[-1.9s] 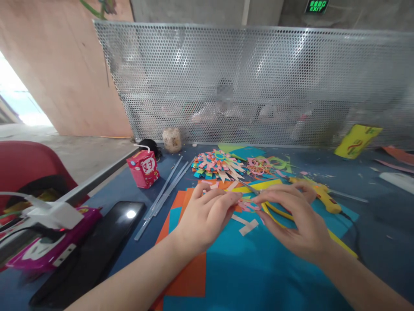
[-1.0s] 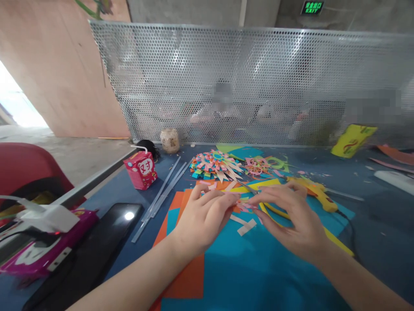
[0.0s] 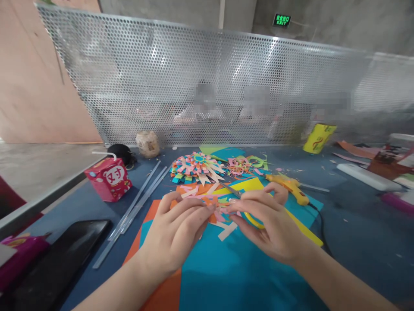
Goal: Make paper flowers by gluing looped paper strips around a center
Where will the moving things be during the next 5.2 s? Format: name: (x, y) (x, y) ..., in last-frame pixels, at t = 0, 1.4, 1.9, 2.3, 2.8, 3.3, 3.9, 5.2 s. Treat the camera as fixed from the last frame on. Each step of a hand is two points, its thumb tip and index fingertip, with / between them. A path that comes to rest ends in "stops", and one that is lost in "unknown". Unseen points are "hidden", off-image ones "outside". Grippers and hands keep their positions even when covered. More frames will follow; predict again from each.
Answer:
pink paper flower with green center and orange loops: (219, 207) (225, 226) (226, 228) (226, 229) (226, 229) (225, 229) (225, 229) (219, 233)
left hand: (205, 215)/(214, 212) (221, 219)/(210, 199) (222, 221)/(209, 203) (223, 221)/(210, 203) (222, 221)/(210, 204) (222, 222)/(210, 203) (223, 223)/(211, 204) (211, 204)/(203, 192)
right hand: (234, 214)/(228, 210) (233, 200)/(234, 183) (234, 199)/(235, 184) (233, 201)/(232, 185) (230, 205)/(229, 190) (231, 206)/(229, 190) (234, 201)/(230, 189) (223, 222)/(219, 224)

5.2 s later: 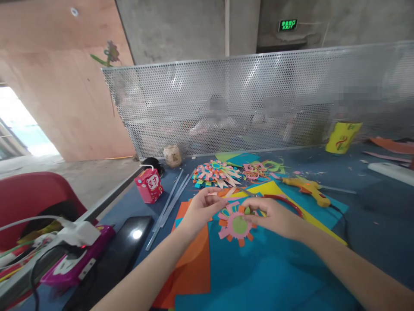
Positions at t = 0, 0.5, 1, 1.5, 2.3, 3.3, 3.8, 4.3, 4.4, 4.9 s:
pink paper flower with green center and orange loops: (239, 225) (240, 224) (240, 225) (240, 226) (236, 213) (240, 206) (249, 225) (247, 223) stops
left hand: (230, 200)/(223, 192) (230, 203)/(225, 195) (228, 200)/(225, 196) (234, 204)/(229, 197) (215, 187)/(216, 194) (233, 204)/(225, 197) (244, 222)/(234, 203) (243, 219)/(233, 203) stops
right hand: (242, 216)/(238, 218) (244, 216)/(242, 219) (243, 217)/(242, 218) (244, 219)/(242, 220) (241, 207)/(242, 209) (244, 201)/(244, 199) (247, 202)/(245, 200) (250, 200)/(248, 194) stops

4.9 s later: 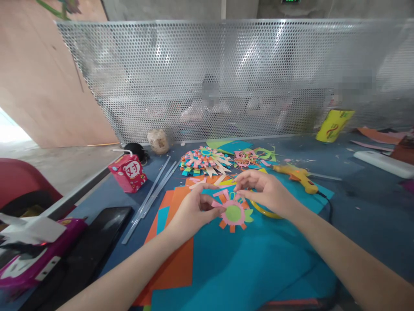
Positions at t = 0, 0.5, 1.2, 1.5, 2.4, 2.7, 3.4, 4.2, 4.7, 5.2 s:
pink paper flower with green center and orange loops: (234, 213) (233, 213) (232, 210) (230, 207) (227, 190) (226, 190) (222, 204) (223, 206) stops
left hand: (228, 208)/(219, 191) (226, 208)/(218, 191) (226, 204)/(217, 190) (225, 202)/(216, 190) (214, 187)/(208, 183) (218, 191)/(210, 182) (207, 182)/(202, 170) (210, 186)/(204, 177) (213, 189)/(208, 181) (213, 191)/(209, 181)
right hand: (239, 192)/(237, 183) (239, 193)/(236, 183) (241, 181)/(238, 180) (242, 179)/(239, 177) (235, 191)/(239, 192) (233, 190)/(237, 192) (230, 202)/(233, 200) (232, 204)/(233, 202) stops

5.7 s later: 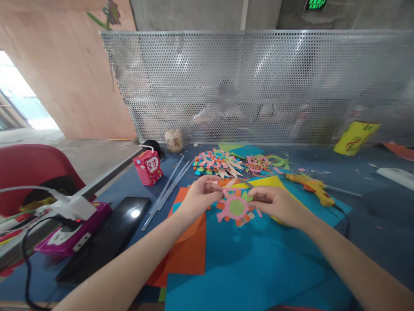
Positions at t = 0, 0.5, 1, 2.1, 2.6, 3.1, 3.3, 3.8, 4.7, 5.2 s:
left hand: (225, 194)/(222, 181) (228, 190)/(222, 181) (227, 192)/(221, 179) (228, 188)/(223, 174) (228, 191)/(224, 179) (228, 192)/(223, 181) (228, 194)/(223, 182) (226, 183)/(223, 180) (229, 201)/(233, 185) (229, 207)/(238, 190)
right hand: (246, 205)/(246, 205) (247, 205)/(245, 204) (248, 205)/(246, 204) (248, 204)/(246, 203) (249, 204)/(246, 203) (248, 202)/(247, 203) (248, 201)/(248, 204) (248, 201)/(247, 202) (244, 198)/(239, 193) (240, 202)/(234, 201)

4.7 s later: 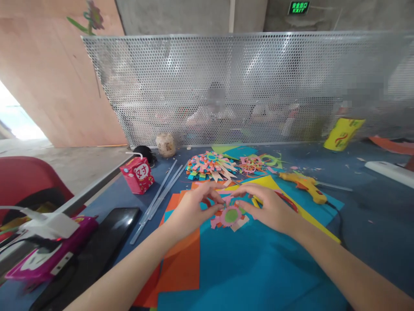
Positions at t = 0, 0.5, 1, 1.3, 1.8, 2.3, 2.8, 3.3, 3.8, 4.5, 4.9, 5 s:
pink paper flower with green center and orange loops: (231, 215) (231, 217) (232, 219) (233, 219) (233, 219) (232, 218) (233, 218) (233, 218) (232, 215) (218, 188) (217, 198) (216, 201)
left hand: (222, 206)/(225, 190) (221, 213)/(230, 194) (224, 214)/(232, 195) (224, 215)/(233, 199) (225, 213)/(226, 188) (226, 217)/(225, 194) (227, 216)/(225, 194) (228, 217)/(226, 195) (229, 213)/(224, 192) (215, 188)/(205, 181) (214, 198)/(206, 185) (212, 200)/(207, 186)
right hand: (237, 202)/(231, 197) (233, 207)/(226, 206) (234, 209)/(229, 210) (235, 209)/(233, 213) (235, 208)/(230, 209) (235, 205)/(230, 207) (237, 202)/(226, 198) (236, 204)/(227, 202) (239, 197)/(228, 192) (248, 196)/(241, 191) (250, 214)/(239, 201) (251, 213)/(239, 201)

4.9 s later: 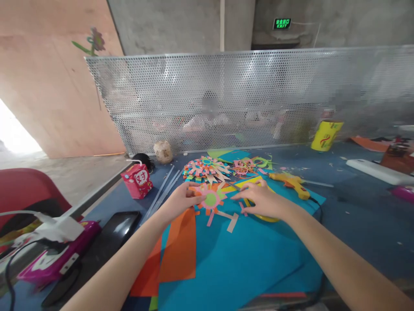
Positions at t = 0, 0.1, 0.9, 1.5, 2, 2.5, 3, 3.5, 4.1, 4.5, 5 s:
pink paper flower with green center and orange loops: (211, 199) (210, 201) (209, 242) stops
yellow hot glue gun: (292, 182) (292, 182) (292, 182) (289, 178) (284, 179) (280, 170) (275, 158) (244, 179) (239, 185) stops
small pink paper strip: (243, 208) (243, 208) (243, 208) (243, 208) (245, 203) (244, 199) (233, 193) (202, 191) stops
left hand: (207, 198)/(201, 187) (206, 200)/(202, 188) (210, 205)/(214, 187) (248, 212)/(242, 181) (249, 206)/(244, 192) (247, 206)/(247, 194) (234, 199)/(237, 196) (205, 188)/(203, 194) stops
right hand: (242, 212)/(232, 201) (242, 211)/(232, 200) (260, 183)/(265, 188) (281, 180)/(298, 182) (283, 183)/(285, 181) unknown

